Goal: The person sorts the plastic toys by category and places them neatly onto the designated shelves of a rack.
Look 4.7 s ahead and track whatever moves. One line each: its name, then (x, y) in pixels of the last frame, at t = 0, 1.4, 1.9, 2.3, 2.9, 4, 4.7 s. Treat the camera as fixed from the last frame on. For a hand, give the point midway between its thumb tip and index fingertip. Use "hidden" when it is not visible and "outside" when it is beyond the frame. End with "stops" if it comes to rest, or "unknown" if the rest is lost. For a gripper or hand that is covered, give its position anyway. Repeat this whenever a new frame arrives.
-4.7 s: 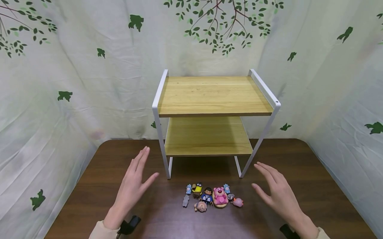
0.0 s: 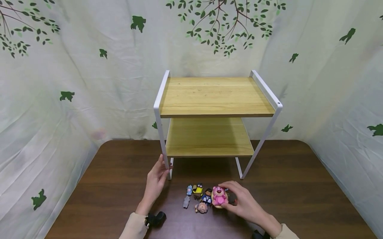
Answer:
pink bear toy: (220, 197) (210, 187) (206, 180) (202, 173) (197, 165) (190, 153) (185, 148)
right hand: (214, 195) (204, 185) (200, 178) (197, 171) (192, 164) (185, 151) (179, 146)

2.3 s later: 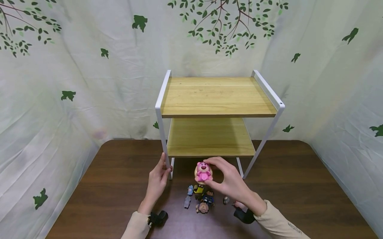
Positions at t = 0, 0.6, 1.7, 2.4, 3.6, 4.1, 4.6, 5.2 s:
pink bear toy: (203, 173) (198, 166) (191, 153) (186, 148) (178, 144) stops
right hand: (198, 171) (193, 164) (186, 151) (181, 146) (174, 141) (174, 140) (183, 141) (195, 148)

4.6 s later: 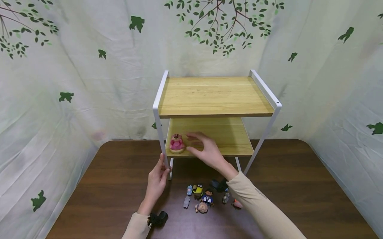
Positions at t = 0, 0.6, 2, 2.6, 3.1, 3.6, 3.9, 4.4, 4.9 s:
right hand: (181, 141) (193, 148) (213, 170) (216, 179) (218, 182) (217, 185) (217, 187) (216, 186) (215, 182)

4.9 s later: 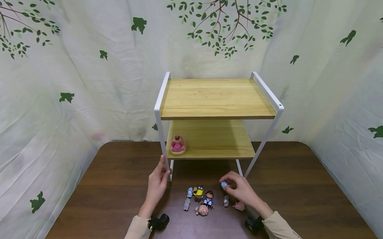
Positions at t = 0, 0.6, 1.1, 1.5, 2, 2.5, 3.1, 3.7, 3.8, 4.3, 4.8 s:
small blue figurine: (224, 185) (222, 181) (218, 175) (215, 171) (209, 164) (204, 159) (199, 153) (194, 149) stops
right hand: (216, 184) (213, 180) (210, 175) (207, 171) (202, 164) (198, 159) (192, 152) (187, 147) stops

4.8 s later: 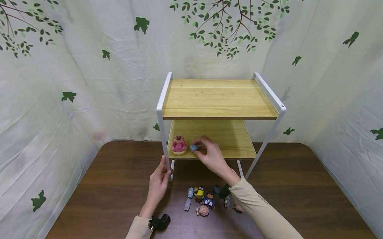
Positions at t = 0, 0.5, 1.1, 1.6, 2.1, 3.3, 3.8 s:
right hand: (187, 148) (189, 148) (197, 149) (203, 153) (207, 159) (216, 176) (219, 184)

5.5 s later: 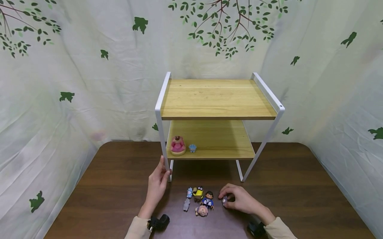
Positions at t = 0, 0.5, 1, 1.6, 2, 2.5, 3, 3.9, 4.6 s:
small gray figurine: (225, 200) (224, 199) (222, 193) (221, 188) (222, 185) (221, 178) (219, 172) (217, 164) (216, 159)
right hand: (216, 201) (216, 200) (214, 192) (212, 183) (213, 179) (211, 178) (210, 172) (210, 162) (209, 157)

